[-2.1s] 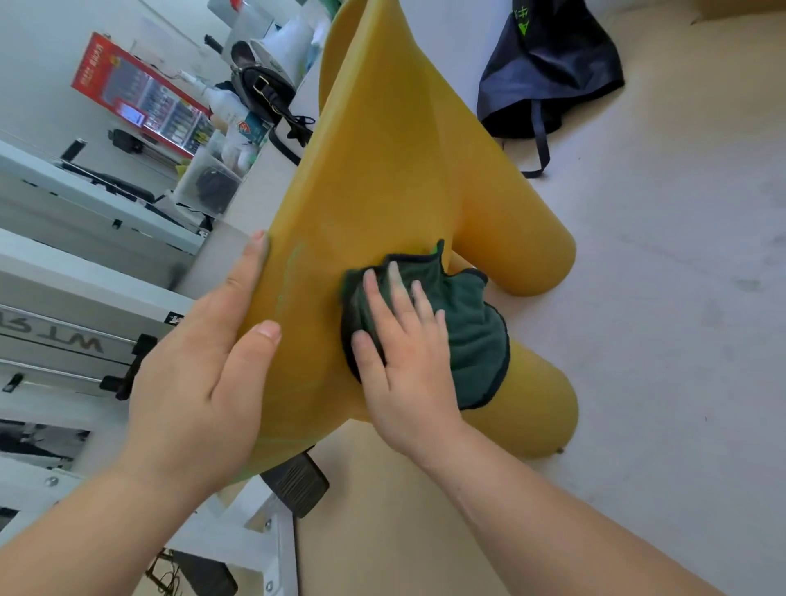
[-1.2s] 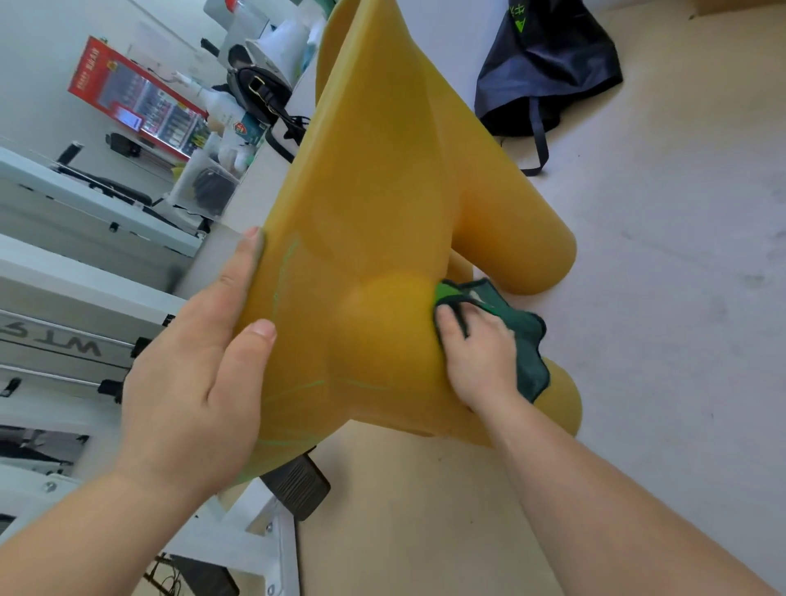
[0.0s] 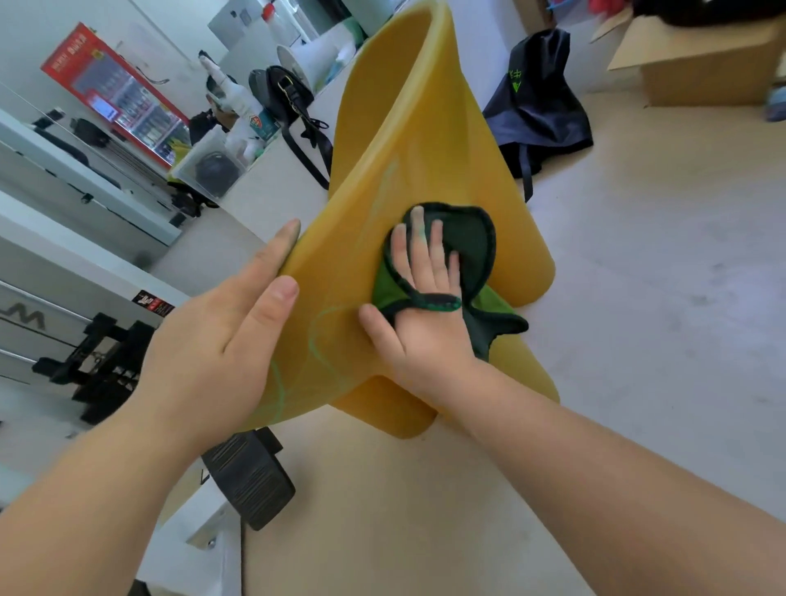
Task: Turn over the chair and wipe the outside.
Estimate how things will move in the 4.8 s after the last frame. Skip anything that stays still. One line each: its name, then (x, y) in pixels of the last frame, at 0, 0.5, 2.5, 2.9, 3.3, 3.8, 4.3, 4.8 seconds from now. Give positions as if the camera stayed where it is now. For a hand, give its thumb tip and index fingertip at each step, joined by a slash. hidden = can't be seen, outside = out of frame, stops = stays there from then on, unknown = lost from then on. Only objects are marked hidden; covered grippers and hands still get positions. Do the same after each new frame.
yellow plastic chair: (375, 227) (376, 225) (334, 225) (373, 198) (370, 212) (366, 234) (381, 244) (470, 274)
green rag: (448, 273) (427, 321) hidden hidden hidden (474, 309) (478, 312) (586, 344)
left hand: (284, 274)/(303, 207) (264, 269)/(299, 210) (189, 296)/(300, 260) (180, 270)/(268, 292) unknown
right hand: (361, 298)/(400, 221) (338, 356)/(373, 270) unknown

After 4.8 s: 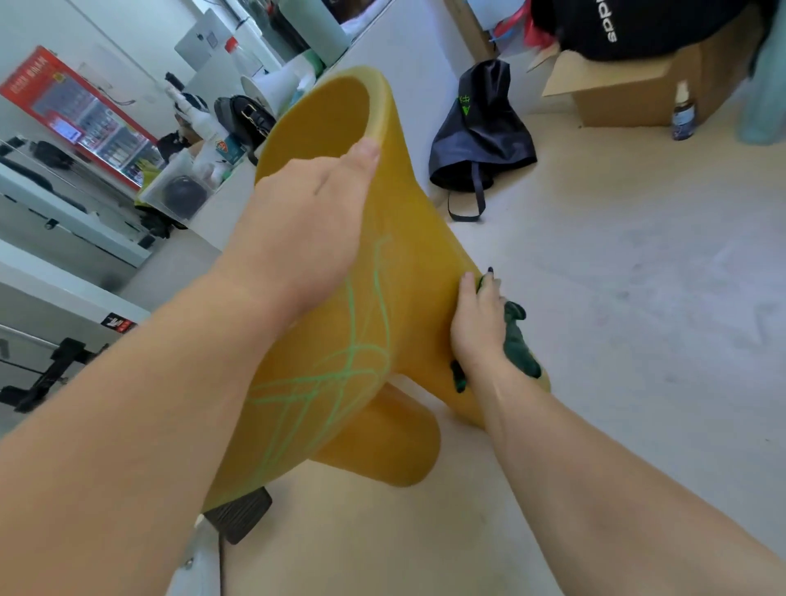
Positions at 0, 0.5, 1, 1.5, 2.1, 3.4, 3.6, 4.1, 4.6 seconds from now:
yellow plastic chair: (375, 283) (354, 295) (325, 291) (328, 264) (358, 302) (413, 237) (418, 240) (406, 255) (411, 271)
green rag: (510, 338) (419, 282) (398, 275) (355, 347) (379, 394) (484, 253) (470, 203) (477, 229) (501, 284)
left hand: (381, 126)/(371, 212) (264, 330)/(268, 256) (254, 339)/(271, 264) (250, 330)/(271, 266) (340, 240)/(349, 175) (395, 179)/(414, 115) (402, 171)/(420, 101) (381, 200)/(396, 131) (368, 209)/(396, 142)
right hand: (469, 266)/(484, 268) (426, 248)/(416, 214) (363, 264)/(388, 200) (297, 353)/(312, 278) (376, 360)/(409, 299) (457, 174)/(468, 103) (466, 93)/(448, 91) (456, 143)/(450, 99) (473, 220)/(471, 189)

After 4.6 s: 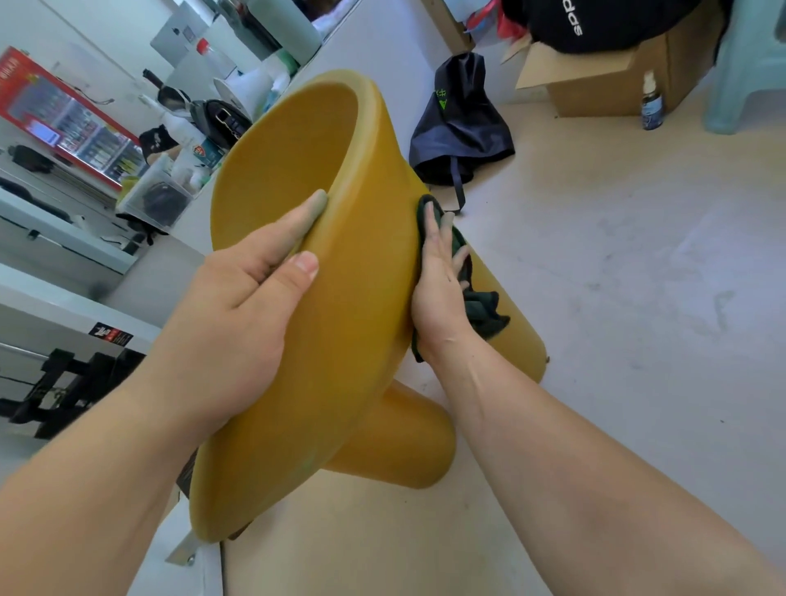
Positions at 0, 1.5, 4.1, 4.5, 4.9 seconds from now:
yellow plastic chair: (350, 295) (404, 296) hidden (362, 139) (337, 130)
green rag: (461, 289) (484, 274) (489, 331) (412, 401) (468, 290)
left hand: (305, 241)/(328, 177) (437, 83)/(446, 73) unknown
right hand: (431, 230)/(429, 198) (463, 218)/(478, 147) (486, 230)/(494, 205) (426, 336)/(466, 291) (495, 189)/(493, 194)

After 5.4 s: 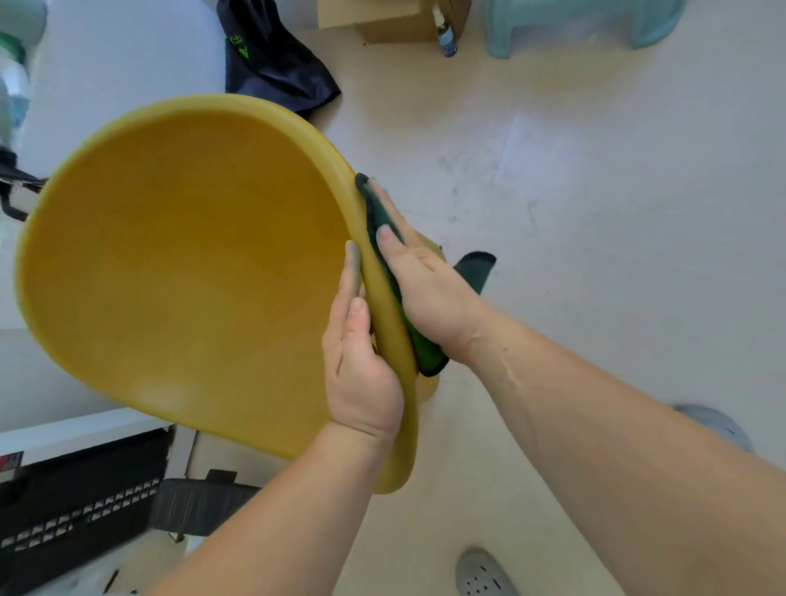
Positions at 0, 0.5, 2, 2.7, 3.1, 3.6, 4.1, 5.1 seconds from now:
yellow plastic chair: (233, 283) (246, 321) (245, 308) (215, 398) (213, 385) (227, 332) (241, 273) (164, 328)
green rag: (411, 289) (466, 242) (186, 102) (72, 322) (63, 335) (124, 190) (173, 119) (76, 210)
left hand: (352, 301)/(351, 253) (390, 178)/(376, 140) (119, 252)/(66, 235) (90, 430)/(16, 431) (90, 458)/(16, 471) (89, 303)/(20, 290) (110, 202)/(80, 184) (28, 310)/(21, 310)
right hand: (381, 224)/(370, 182) (461, 255)/(466, 185) (119, 146)/(132, 142) (26, 389)/(33, 378) (42, 360)/(28, 349) (112, 217)/(89, 197) (151, 130)/(145, 111) (59, 224)/(53, 208)

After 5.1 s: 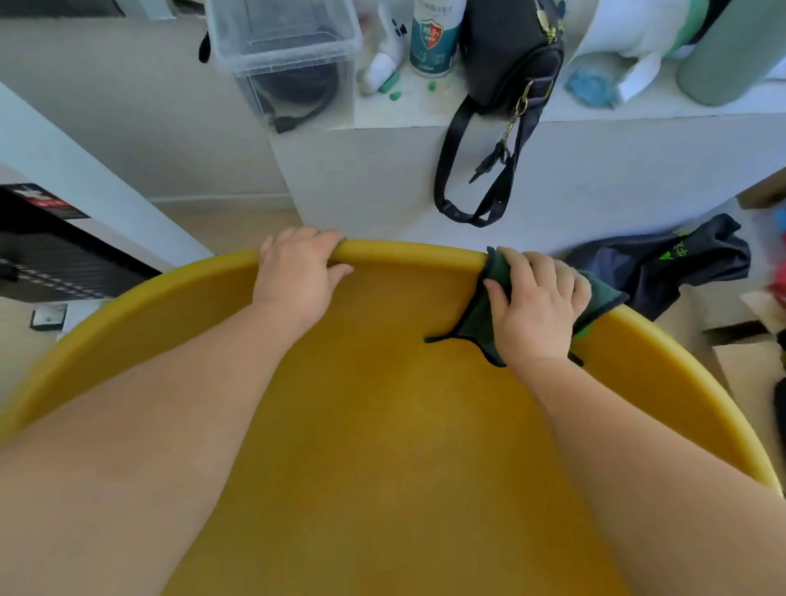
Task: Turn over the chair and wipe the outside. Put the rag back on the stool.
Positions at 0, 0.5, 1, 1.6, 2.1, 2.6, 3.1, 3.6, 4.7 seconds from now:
yellow plastic chair: (387, 430) (403, 387) (403, 402) (403, 402) (403, 402) (403, 402) (403, 402) (403, 402) hidden
green rag: (522, 307) (522, 235) (515, 273) hidden hidden hidden hidden hidden outside
left hand: (349, 263)/(337, 235) (357, 205)/(335, 173) (523, 295)/(492, 230) unknown
right hand: (491, 278)/(506, 254) (495, 204)/(494, 185) (560, 260)/(531, 244) unknown

